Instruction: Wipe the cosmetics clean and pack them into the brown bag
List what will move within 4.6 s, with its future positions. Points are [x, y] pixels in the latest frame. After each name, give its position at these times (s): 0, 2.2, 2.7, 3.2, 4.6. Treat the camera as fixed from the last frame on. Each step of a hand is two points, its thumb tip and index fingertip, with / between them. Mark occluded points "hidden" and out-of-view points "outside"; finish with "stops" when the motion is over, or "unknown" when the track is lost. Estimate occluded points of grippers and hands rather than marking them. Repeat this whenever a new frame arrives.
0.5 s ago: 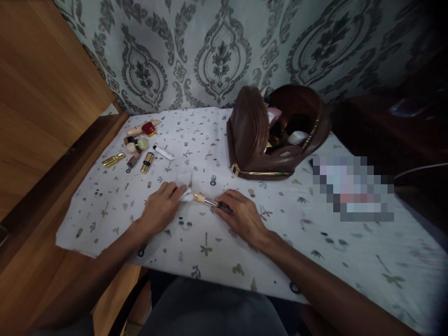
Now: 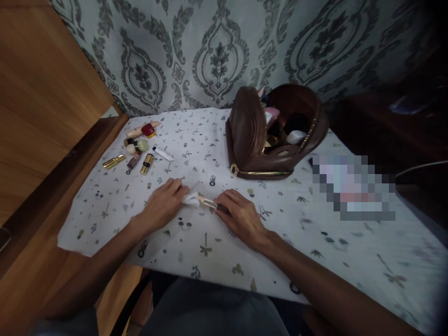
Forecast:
white cleaning wipe: [191, 199] [211, 169] [215, 173] [219, 176] [178, 161]
slim beige concealer tube: [210, 203] [352, 24] [271, 69] hidden hidden
left hand: [181, 198]/[187, 194] [221, 176]/[216, 166] unknown
right hand: [216, 207]/[214, 207] outside/[378, 37] [287, 48]/[281, 63] [260, 84]/[262, 94] [200, 188]/[197, 189]

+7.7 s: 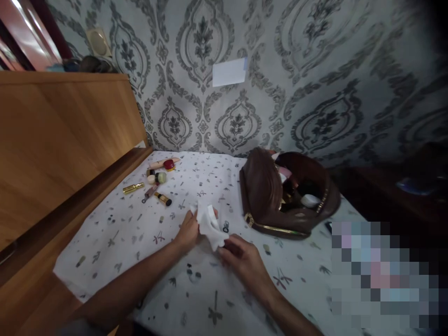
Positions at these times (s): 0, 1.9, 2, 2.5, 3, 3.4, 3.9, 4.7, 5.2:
white cleaning wipe: hidden [212, 238] [212, 241] [212, 239] [208, 237] [205, 243] [198, 230] [134, 190] [207, 226]
small white squeeze tube: hidden [308, 165] [306, 166] [292, 169] hidden hidden hidden hidden hidden
shiny gold mascara tube: [133, 188] [133, 188] [133, 188] [133, 188] [133, 188] [133, 188] [133, 188] [137, 186] [219, 232]
right hand: [215, 248]/[217, 248] [325, 165]/[318, 166] [320, 166]/[312, 167] [299, 168]/[298, 173] [290, 168]/[283, 171] [211, 224]/[207, 222] [210, 229]/[210, 227] [209, 234]/[206, 237] [222, 232]/[218, 229]

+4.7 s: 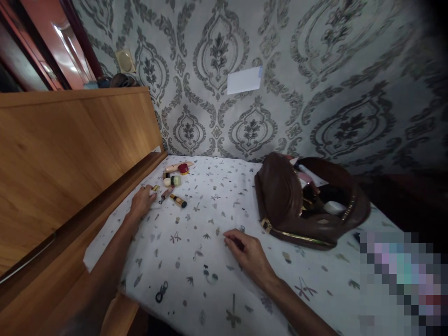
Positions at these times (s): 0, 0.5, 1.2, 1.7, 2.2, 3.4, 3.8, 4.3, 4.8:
white cleaning wipe: [152, 192] [224, 229] [247, 252] [222, 260] [221, 268] [239, 256] [242, 248] [236, 245] [266, 258]
shiny gold mascara tube: [155, 189] [237, 235] [259, 240] [248, 246] [256, 243] [253, 236] [252, 237] [258, 243] [397, 211]
left hand: [157, 193]/[156, 190] [236, 226]/[227, 237] [246, 242]/[259, 232] [238, 228]/[232, 245] [241, 228]/[230, 252] [246, 240]/[249, 228] [247, 245]/[251, 239] [247, 250]/[244, 251] [268, 254]/[277, 238]
right hand: [226, 237]/[223, 241] [241, 235]/[235, 233] [269, 239]/[260, 241] [262, 252]/[253, 246] [264, 246]/[251, 239] [252, 246]/[246, 237] [258, 238]/[251, 236] [272, 236]/[270, 243] [439, 219]/[428, 210]

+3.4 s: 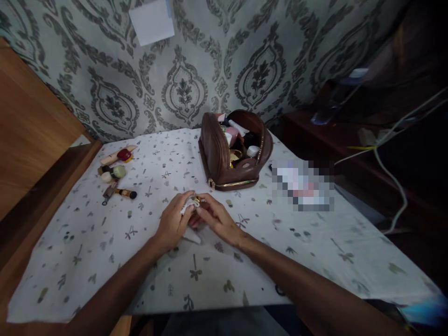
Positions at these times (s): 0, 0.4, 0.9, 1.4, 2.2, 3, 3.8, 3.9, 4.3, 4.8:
white cleaning wipe: [189, 222] [191, 214] [185, 213] [209, 213] hidden [242, 203] [242, 197] [239, 201] [238, 201] [199, 218]
shiny gold mascara tube: [197, 200] [197, 200] [201, 203] [278, 140] [249, 141] [243, 154] [246, 156] [246, 156] [246, 156] hidden
left hand: [191, 206]/[194, 194] [193, 210]/[198, 202] [194, 214]/[195, 214] [210, 209]/[216, 192] unknown
right hand: [194, 210]/[191, 203] [198, 200]/[196, 200] [208, 194]/[209, 200] [298, 137]/[294, 132] [251, 135]/[249, 145] [244, 151]/[248, 157] [255, 162]/[251, 171] [257, 167]/[251, 175] [258, 182]/[247, 170] [231, 209]/[219, 205]

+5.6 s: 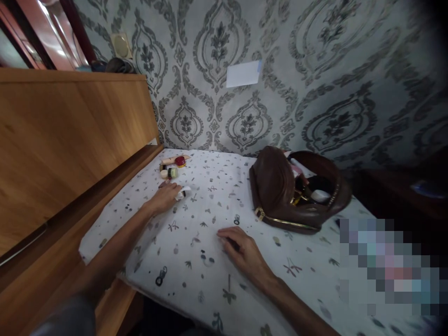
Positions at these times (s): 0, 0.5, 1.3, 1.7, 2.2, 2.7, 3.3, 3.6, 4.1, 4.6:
white cleaning wipe: [181, 194] [228, 212] [223, 215] [235, 231] [224, 234] [231, 233] [226, 232] [234, 230] [226, 230] [231, 227]
foundation bottle with black and gold cap: [207, 203] [232, 213] [228, 232] [239, 242] [231, 240] [237, 233] [234, 235] [240, 229] [231, 247] [238, 228]
left hand: [180, 198]/[183, 196] [242, 217]/[235, 216] [222, 202]/[219, 221] [241, 233]/[232, 239] [232, 212]/[227, 236] [243, 237]/[235, 243] [231, 213]/[227, 228] [239, 228]/[238, 228] [234, 223]/[227, 233] [238, 228]/[235, 215]
right hand: [223, 239]/[216, 238] [237, 226]/[229, 222] [238, 231]/[233, 225] [240, 236]/[235, 231] [239, 233]/[241, 236] [244, 226]/[239, 229] [227, 243]/[226, 226] [237, 232]/[231, 226] [229, 249]/[229, 250] [237, 232]/[231, 228]

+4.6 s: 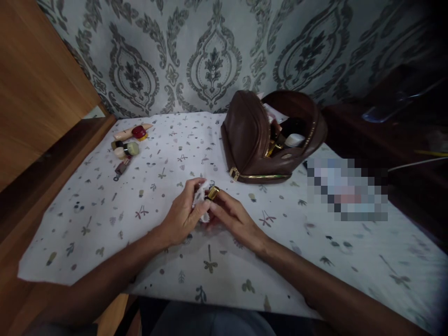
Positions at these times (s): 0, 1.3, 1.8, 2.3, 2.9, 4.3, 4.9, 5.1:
white cleaning wipe: [202, 199] [252, 185] [275, 183] [272, 189] [268, 195] [245, 198] [199, 193] [157, 176]
foundation bottle with black and gold cap: [213, 194] [335, 139] [310, 125] [296, 134] [278, 146] hidden hidden hidden
left hand: [209, 198]/[206, 183] [269, 181]/[263, 171] [270, 186]/[282, 159] [265, 196]/[278, 163] [259, 201]/[273, 166] [240, 201]/[258, 182] [199, 196]/[207, 185] [156, 180]/[160, 171]
right hand: [207, 204]/[202, 199] [353, 139]/[341, 128] [314, 126]/[307, 120] [298, 134]/[291, 138] [286, 159]/[286, 162] [316, 173]/[297, 161] [285, 169]/[279, 163] unknown

